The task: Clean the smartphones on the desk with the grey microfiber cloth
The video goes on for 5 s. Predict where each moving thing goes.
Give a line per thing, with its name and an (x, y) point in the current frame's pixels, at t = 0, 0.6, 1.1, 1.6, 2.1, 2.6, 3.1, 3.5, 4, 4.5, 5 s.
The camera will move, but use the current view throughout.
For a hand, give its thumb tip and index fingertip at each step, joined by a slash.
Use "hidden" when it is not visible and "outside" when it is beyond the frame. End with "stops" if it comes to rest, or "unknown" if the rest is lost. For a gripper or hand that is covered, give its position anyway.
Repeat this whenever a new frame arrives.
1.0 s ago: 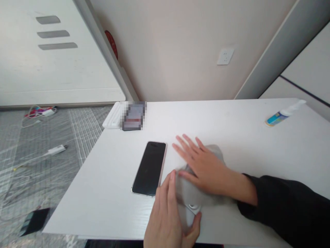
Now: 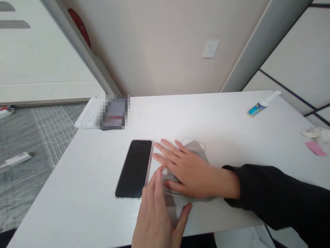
grey microfiber cloth: (190, 171) (191, 163) (189, 173) (188, 174) (189, 171) (193, 174) (193, 175) (187, 176) (188, 176) (190, 172) (190, 182)
white-backed smartphone: (185, 169) (181, 189) (183, 197) (184, 198) (182, 193) (182, 199) hidden hidden hidden hidden (202, 155)
left hand: (183, 198)/(161, 171) (183, 198)/(162, 171) (182, 198)/(162, 170) (184, 198)/(163, 170) (183, 200)/(162, 172) (177, 198)/(182, 183) (178, 200)/(183, 193) (180, 198)/(170, 179) (179, 198)/(176, 176) (183, 204)/(186, 174) (189, 207)/(201, 175)
right hand: (165, 177)/(156, 151) (169, 165)/(164, 141) (166, 173)/(160, 145) (171, 159)/(159, 140) (175, 148)/(168, 126) (184, 151)/(184, 152) (186, 155)/(174, 146) (174, 157)/(165, 143) (173, 163)/(168, 139) (205, 151)/(186, 136) (205, 169)/(183, 138)

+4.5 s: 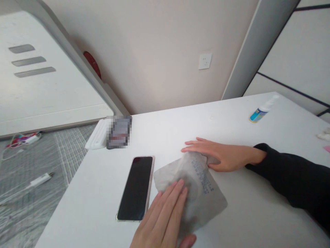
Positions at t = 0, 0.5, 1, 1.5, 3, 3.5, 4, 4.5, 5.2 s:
grey microfiber cloth: (192, 191) (193, 202) (197, 196) (202, 185) (191, 185) (193, 184) (191, 181) (192, 183) (179, 201)
white-backed smartphone: hidden (203, 170) (207, 164) hidden hidden hidden hidden hidden (197, 178)
left hand: (186, 229)/(187, 194) (195, 233)/(203, 194) (191, 212)/(207, 185) (202, 198)/(213, 172) (201, 201)/(204, 174) (204, 201)/(209, 174) (200, 198)/(208, 174) (194, 201)/(206, 178) (181, 216)/(184, 186)
right hand: (207, 165)/(185, 151) (209, 187)/(182, 154) (206, 188)/(181, 153) (204, 180)/(182, 152) (206, 192)/(181, 152) (205, 185)/(180, 152) (207, 195)/(181, 153) (206, 195)/(180, 154) (207, 197)/(178, 154)

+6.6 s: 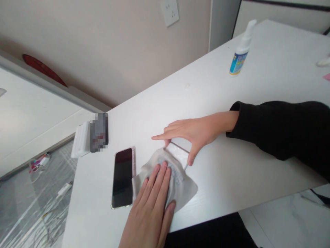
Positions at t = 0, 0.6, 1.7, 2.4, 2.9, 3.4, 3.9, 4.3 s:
grey microfiber cloth: (166, 180) (161, 194) (160, 191) (154, 190) (161, 180) (163, 189) (167, 171) (152, 185)
white-backed smartphone: (177, 156) (172, 166) (177, 168) (172, 172) (174, 164) (176, 164) (183, 156) (175, 168)
left hand: (174, 200)/(172, 172) (167, 216)/(165, 185) (170, 209)/(166, 184) (148, 214)/(159, 194) (159, 191)/(152, 170) (185, 220)/(174, 180) (177, 188)/(177, 161) (160, 197)/(156, 173)
right hand: (188, 168)/(152, 141) (189, 169)/(150, 144) (193, 177)/(167, 162) (178, 177)/(178, 162) (164, 149)/(174, 148) (167, 149)/(176, 148) (170, 148)/(179, 149) (171, 150)/(181, 150)

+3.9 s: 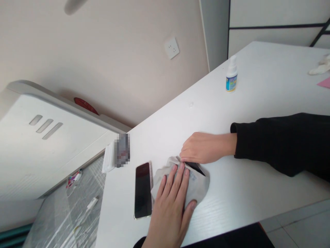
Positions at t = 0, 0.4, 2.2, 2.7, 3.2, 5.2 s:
grey microfiber cloth: (180, 183) (168, 196) (190, 208) (154, 211) (159, 208) (177, 221)
white-backed smartphone: (194, 168) (187, 180) (169, 182) (163, 169) (168, 171) (197, 177)
left hand: (191, 199)/(189, 173) (177, 209)/(171, 184) (140, 199)/(167, 184) (126, 213)/(137, 193) (143, 197)/(151, 183) (161, 192)/(176, 180)
right hand: (181, 160)/(190, 161) (183, 162)/(192, 162) (171, 169)/(181, 152) (172, 158)/(174, 150) (174, 166)/(175, 152) (185, 215)/(167, 175)

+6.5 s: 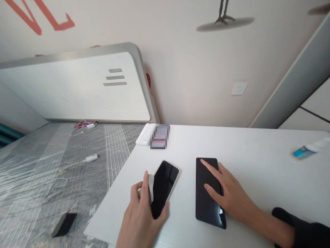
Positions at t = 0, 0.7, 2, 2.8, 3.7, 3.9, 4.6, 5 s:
grey microfiber cloth: (150, 187) (150, 208) (220, 195) (310, 244) outside outside (271, 207) (267, 207)
white-backed smartphone: (209, 192) (186, 196) (180, 183) stops
black smartphone in clear case: (164, 186) (168, 200) (225, 189) stops
left hand: (161, 197)/(147, 172) (166, 215)/(154, 183) (207, 191)/(202, 172) (248, 216)/(247, 224) (274, 247)/(264, 226) (250, 212)/(246, 231) (250, 240)/(260, 221) (236, 212)/(234, 179)
right hand: (207, 184)/(203, 161) (192, 175)/(184, 170) (228, 178)/(209, 166) (299, 212)/(288, 204) (297, 212)/(296, 220) (298, 211)/(294, 217) (310, 224)/(289, 217) (273, 220)/(265, 181)

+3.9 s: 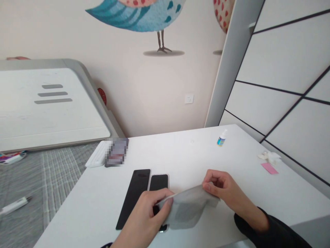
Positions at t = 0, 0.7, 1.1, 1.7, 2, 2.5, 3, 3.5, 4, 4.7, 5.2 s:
grey microfiber cloth: (189, 205) (193, 188) stops
small white spray bottle with blue label: (222, 138) (222, 138) (222, 138) (218, 140) (217, 157) (213, 177) (211, 184) (216, 185) (227, 135) (224, 137) (224, 137)
left hand: (176, 196)/(177, 212) (188, 219)/(195, 201) (184, 201)/(182, 174) (180, 194)/(179, 172) (175, 191)/(176, 170) (166, 195)/(166, 173) (166, 195)/(166, 173) (166, 195)/(166, 174) (185, 203)/(184, 180) (201, 223)/(195, 185) (136, 220)/(128, 193)
right hand: (200, 183)/(206, 188) (220, 189)/(212, 189) (205, 196)/(200, 169) (214, 134)/(212, 132) (216, 151)/(205, 141) (206, 183)/(197, 172) (206, 191)/(196, 181) (208, 188)/(199, 180) (219, 134)/(220, 130) (236, 144)/(240, 137) (187, 175)/(186, 176)

